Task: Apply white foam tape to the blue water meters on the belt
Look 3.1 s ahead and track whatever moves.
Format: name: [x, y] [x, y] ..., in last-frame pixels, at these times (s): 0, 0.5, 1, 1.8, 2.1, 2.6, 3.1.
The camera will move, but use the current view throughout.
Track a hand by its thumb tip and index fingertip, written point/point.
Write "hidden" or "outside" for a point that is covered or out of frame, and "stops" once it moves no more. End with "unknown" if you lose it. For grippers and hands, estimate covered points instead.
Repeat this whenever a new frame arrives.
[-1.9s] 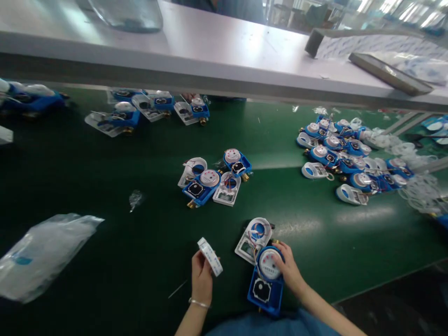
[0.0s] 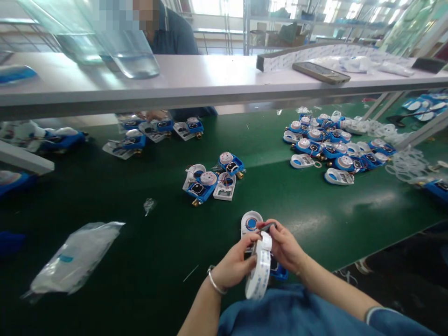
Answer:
white foam tape roll: [259, 268] [248, 275] [253, 290] [245, 288] [246, 293] [261, 278] [261, 268]
black cylindrical battery: [267, 228] [273, 231] [262, 236] [259, 283] [256, 281] [256, 244] [290, 239]
left hand: [261, 257]/[264, 247] [242, 266]/[247, 247] [243, 279]/[251, 257] [235, 279]/[245, 255] [236, 279]/[252, 263] [250, 269]/[255, 253] [262, 262]/[268, 250]
right hand: [272, 230]/[266, 228] [265, 238]/[267, 235] [248, 250]/[254, 241] [269, 285]/[259, 285] [266, 280]/[267, 279] [264, 252]/[265, 255] [292, 245]/[293, 250]

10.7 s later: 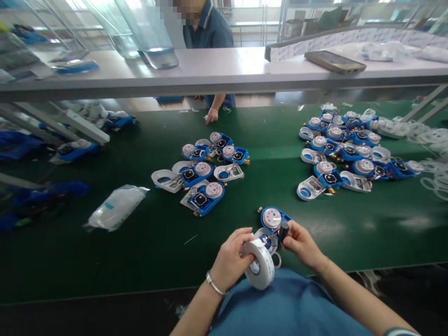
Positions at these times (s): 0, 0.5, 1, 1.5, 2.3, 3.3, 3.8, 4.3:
white foam tape roll: [258, 263] [249, 260] [264, 266] [250, 245] [262, 243] hidden hidden [221, 258]
blue water meter with white cover: [277, 223] [277, 223] [277, 223] [277, 220] [277, 218] [332, 203] [338, 193] [345, 182]
black cylindrical battery: [283, 231] [264, 261] [262, 232] [294, 227] hidden hidden hidden hidden
left hand: [249, 256]/[255, 241] [243, 248]/[256, 237] [254, 255]/[261, 244] [249, 237]/[256, 230] [264, 237]/[266, 234] unknown
right hand: [284, 241]/[284, 237] [272, 262]/[274, 260] [270, 238]/[269, 240] [296, 222]/[296, 225] [291, 217]/[290, 219] [335, 206]/[339, 200] unknown

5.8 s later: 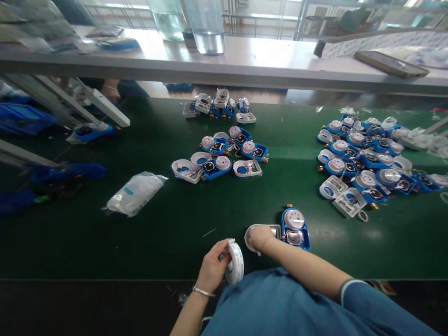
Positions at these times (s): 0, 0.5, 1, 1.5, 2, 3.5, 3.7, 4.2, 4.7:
white foam tape roll: [234, 263] [245, 272] [241, 266] [244, 267] [245, 265] [254, 273] [260, 276] [280, 266] [257, 234]
black cylindrical battery: hidden hidden [273, 236] [267, 244] [268, 270] [266, 260] [264, 244] [286, 229] [305, 233]
left hand: [230, 254]/[232, 239] [234, 264]/[239, 247] [241, 254]/[250, 249] [244, 258]/[255, 251] [241, 254]/[250, 247] [248, 257]/[259, 248] [253, 261]/[262, 248] [278, 253]/[288, 249] [258, 226]/[269, 221]

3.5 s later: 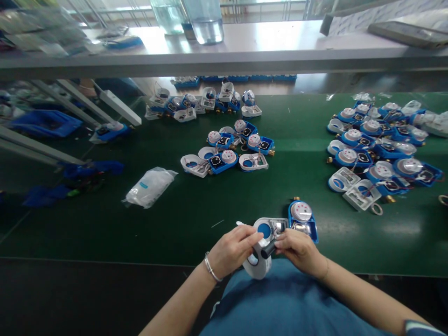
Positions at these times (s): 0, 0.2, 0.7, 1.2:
white foam tape roll: [257, 260] [263, 264] [283, 255] [262, 224]
black cylindrical battery: [269, 249] [267, 234] [290, 220] [311, 224]
left hand: [251, 246]/[262, 238] [257, 249]/[266, 237] [281, 242]/[291, 239] [262, 217]/[273, 212]
right hand: [279, 251]/[278, 251] [279, 239]/[275, 238] [295, 214]/[294, 216] [315, 224]/[314, 227]

